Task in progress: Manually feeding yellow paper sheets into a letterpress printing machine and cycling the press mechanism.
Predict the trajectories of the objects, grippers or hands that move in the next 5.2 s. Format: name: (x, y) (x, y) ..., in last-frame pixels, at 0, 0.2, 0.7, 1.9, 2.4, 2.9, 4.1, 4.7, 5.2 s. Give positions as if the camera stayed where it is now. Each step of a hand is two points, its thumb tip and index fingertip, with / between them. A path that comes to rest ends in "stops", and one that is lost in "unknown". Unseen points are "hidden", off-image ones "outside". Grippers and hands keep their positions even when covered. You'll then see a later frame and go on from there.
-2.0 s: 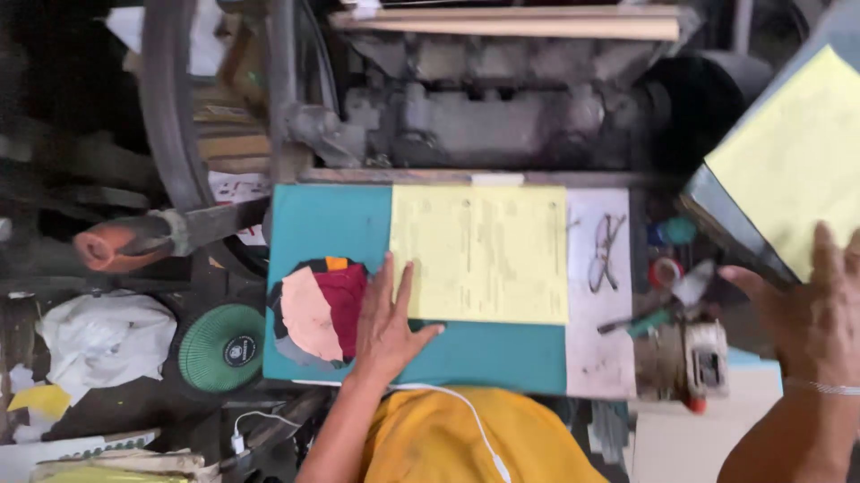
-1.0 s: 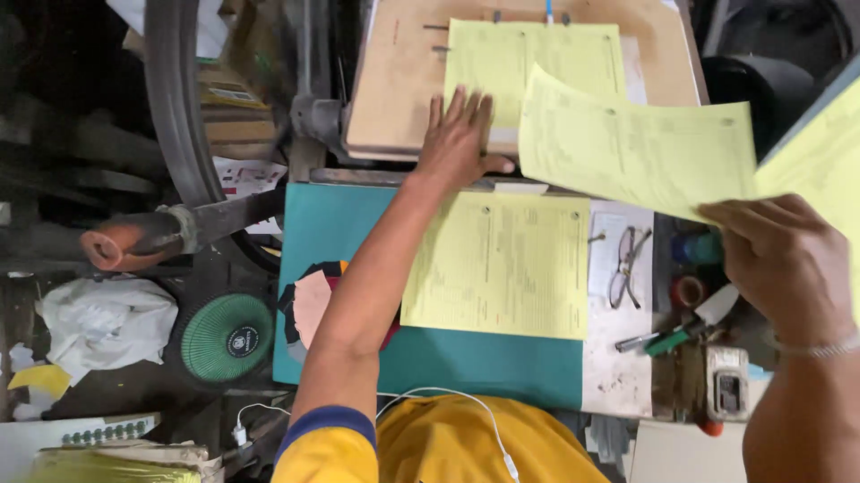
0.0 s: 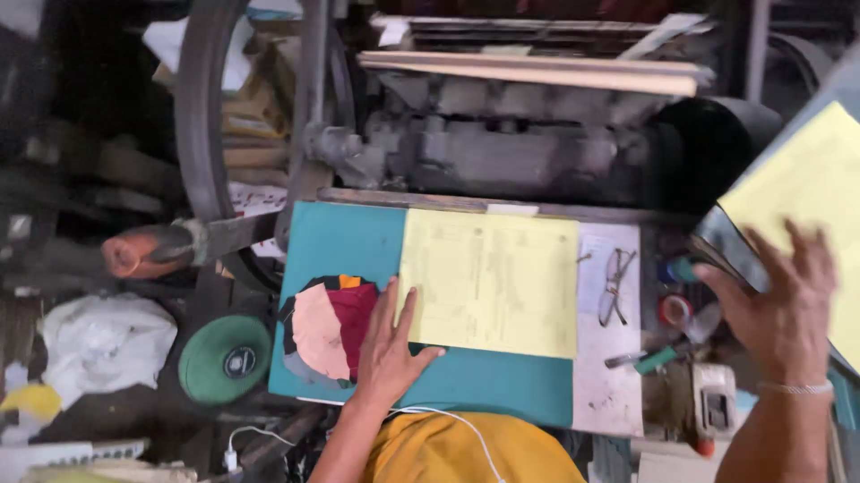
yellow printed sheet: (806, 195) (828, 225) (805, 236) (489, 273) stops
yellow printed sheet: hidden hidden hidden (755, 211) (746, 197) (741, 188) (515, 75) (512, 84) (510, 90)
yellow printed sheet: hidden hidden hidden hidden hidden hidden (773, 210) (679, 177) (624, 158)
left hand: (442, 355)/(414, 288) (435, 350)/(414, 290) (451, 298)/(425, 249) (442, 344)/(406, 280) (451, 333)/(420, 258) (465, 185)/(450, 148) (443, 351)/(411, 283) (448, 334)/(417, 269) (507, 175)/(484, 113)
right hand: (694, 268)/(726, 236) (787, 344)/(847, 324) (790, 314)/(798, 305) (563, 162)/(568, 117) unknown

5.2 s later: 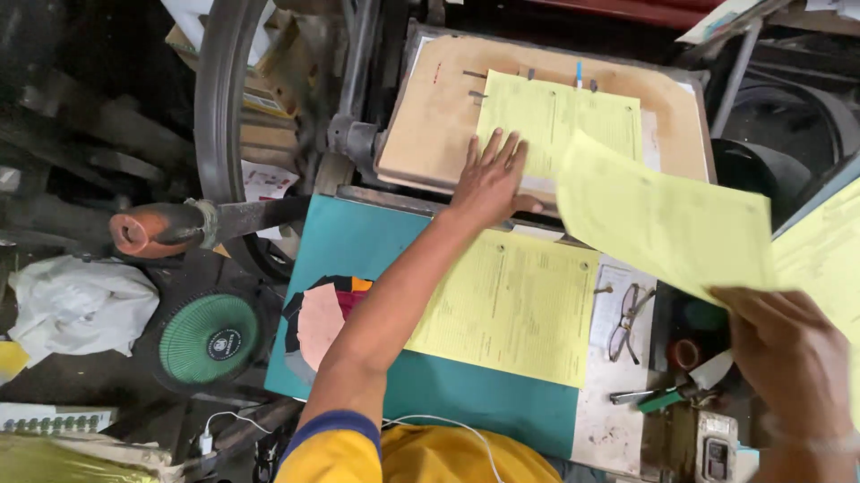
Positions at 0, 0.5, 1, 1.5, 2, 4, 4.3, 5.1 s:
yellow printed sheet: (558, 127) (495, 278) (507, 310) (507, 310) (507, 310) hidden hidden hidden
yellow printed sheet: (665, 221) (552, 117) (538, 182) (525, 246) (511, 310) (511, 310) (511, 310) hidden
yellow printed sheet: (822, 255) (822, 255) (822, 255) (853, 351) (699, 263) (569, 134) (550, 129) (506, 306)
yellow printed sheet: hidden hidden hidden hidden (859, 273) (772, 296) (651, 192) (575, 118)
left hand: (537, 211)/(525, 145) (416, 308)/(430, 293) (448, 376)/(430, 305) (443, 366)/(427, 299) (543, 229)/(534, 166) (532, 251)/(524, 203) (531, 213)/(519, 154) (452, 371)/(434, 304)
right hand: (729, 302)/(718, 293) (614, 162)/(602, 155) (697, 326)/(745, 298) (828, 453)/(858, 443) (767, 356)/(750, 343) (798, 387)/(789, 370) (725, 265)/(707, 263) (677, 272)/(689, 247)

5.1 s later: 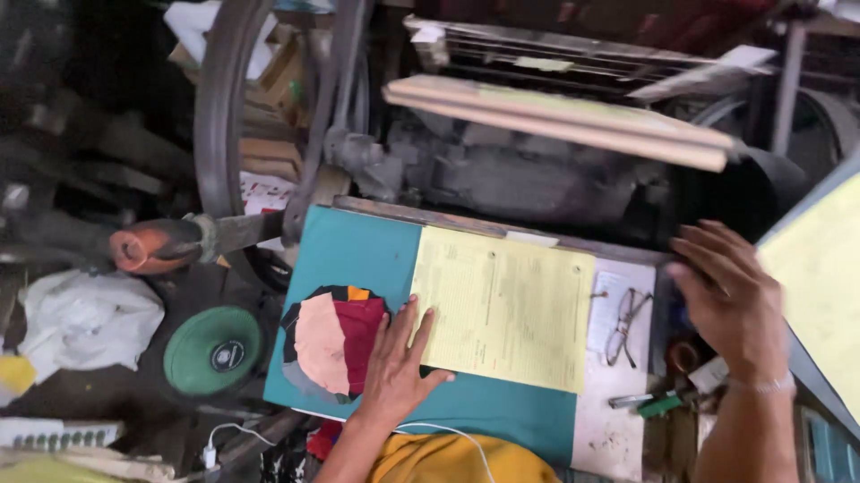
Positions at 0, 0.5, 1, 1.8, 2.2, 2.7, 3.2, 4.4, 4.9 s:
yellow printed sheet: (564, 107) (564, 107) (564, 107) (502, 308) (529, 302) (529, 302) (529, 302) hidden hidden
yellow printed sheet: (822, 275) outside (700, 288) (557, 127) (563, 132) (572, 138) (581, 145) (528, 299) (528, 299)
yellow printed sheet: hidden hidden (826, 277) (826, 277) (826, 277) (784, 263) (731, 245) hidden hidden
yellow printed sheet: hidden hidden hidden hidden hidden hidden hidden (801, 274) (752, 248)
left hand: (449, 378)/(429, 309) (455, 372)/(440, 300) (526, 233)/(522, 187) (439, 355)/(437, 323) (454, 364)/(436, 302) (454, 333)/(432, 277) (554, 192)/(548, 123) (462, 363)/(443, 300) (460, 323)/(433, 269)
right hand: (673, 270)/(685, 244) outside (773, 371)/(749, 360) (608, 175)/(596, 153) (775, 353)/(772, 357) unknown

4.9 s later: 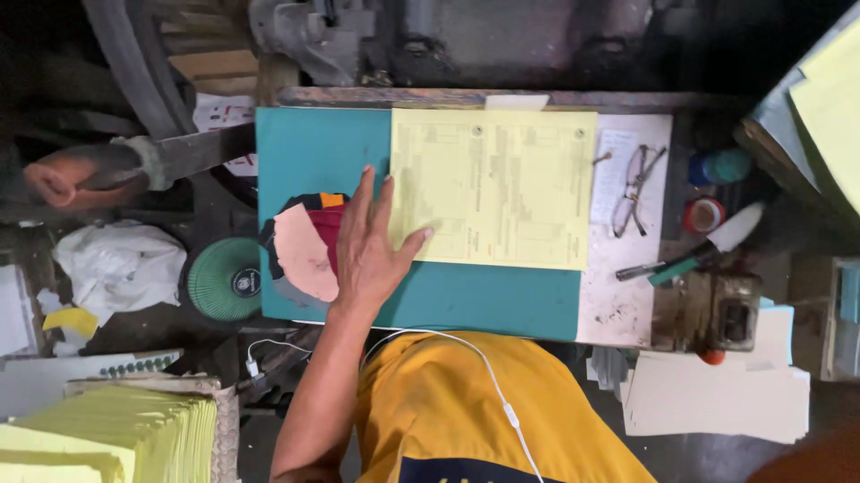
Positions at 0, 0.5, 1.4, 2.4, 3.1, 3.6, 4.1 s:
yellow printed sheet: hidden outside (475, 218) (475, 218) hidden hidden hidden
yellow printed sheet: (772, 60) (706, 38) hidden outside (465, 198) (476, 213) (476, 213)
yellow printed sheet: hidden outside outside (798, 114) outside hidden hidden
left hand: (427, 233)/(382, 178) (514, 83)/outside (434, 303)/(398, 228) (500, 94)/(474, 17) (393, 267)/(392, 242) (435, 294)/(391, 247) (436, 283)/(396, 232)

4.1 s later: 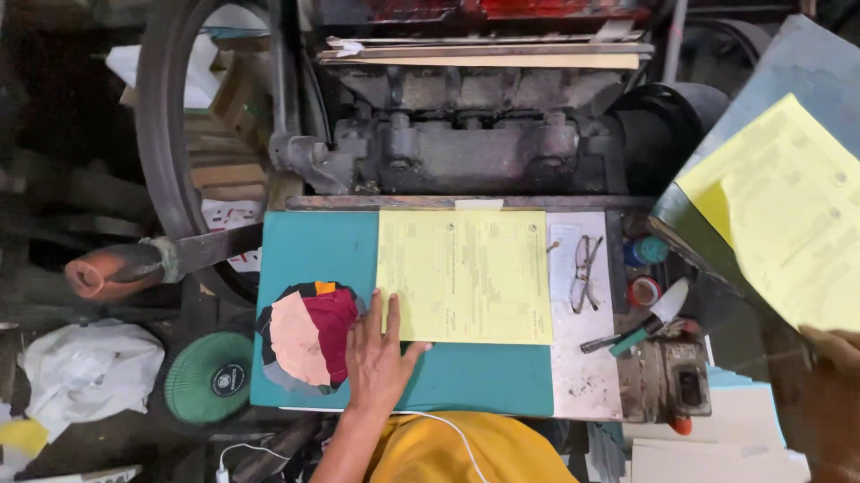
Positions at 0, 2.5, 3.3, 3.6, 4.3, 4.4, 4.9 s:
yellow printed sheet: (793, 235) (471, 97) (454, 288) stops
yellow printed sheet: hidden (622, 156) (458, 103) (461, 96) (471, 78) (473, 74) (465, 185)
yellow printed sheet: hidden hidden (741, 186) (741, 186) (777, 230) (733, 224) (496, 111)
left hand: (428, 345)/(392, 297) (497, 179)/(477, 140) (409, 349)/(393, 307) (426, 358)/(392, 297) (434, 295)/(416, 254) (455, 237)/(442, 199) (404, 217)/(411, 202)
right hand: (789, 347)/(800, 339) (674, 191)/(664, 184) (512, 157)/(505, 122) (670, 263)/(723, 219) (800, 354)/(804, 323) (778, 335)/(768, 307) (578, 132)/(563, 132)

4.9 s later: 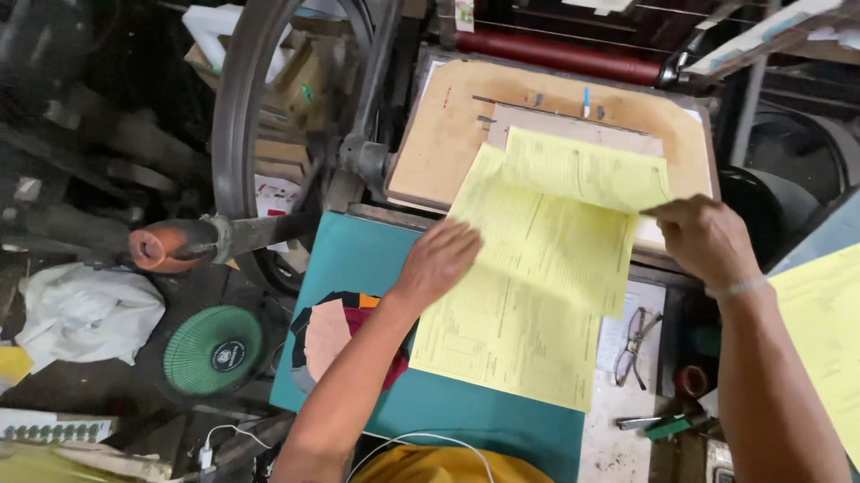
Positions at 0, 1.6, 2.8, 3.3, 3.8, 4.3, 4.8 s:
yellow printed sheet: (544, 241) (519, 335) hidden hidden hidden hidden hidden
yellow printed sheet: (587, 170) (585, 161) (517, 325) (527, 336) (527, 336) hidden hidden
yellow printed sheet: (822, 322) hidden hidden hidden (579, 155) (523, 272) (524, 336)
yellow printed sheet: hidden hidden hidden hidden (740, 307) (584, 168) (600, 151)
left hand: (467, 250)/(478, 237) (484, 238)/(507, 211) (479, 380)/(485, 353) (494, 394)/(508, 369) (569, 261)/(571, 219) (459, 309)/(471, 294) (464, 400)/(443, 330)

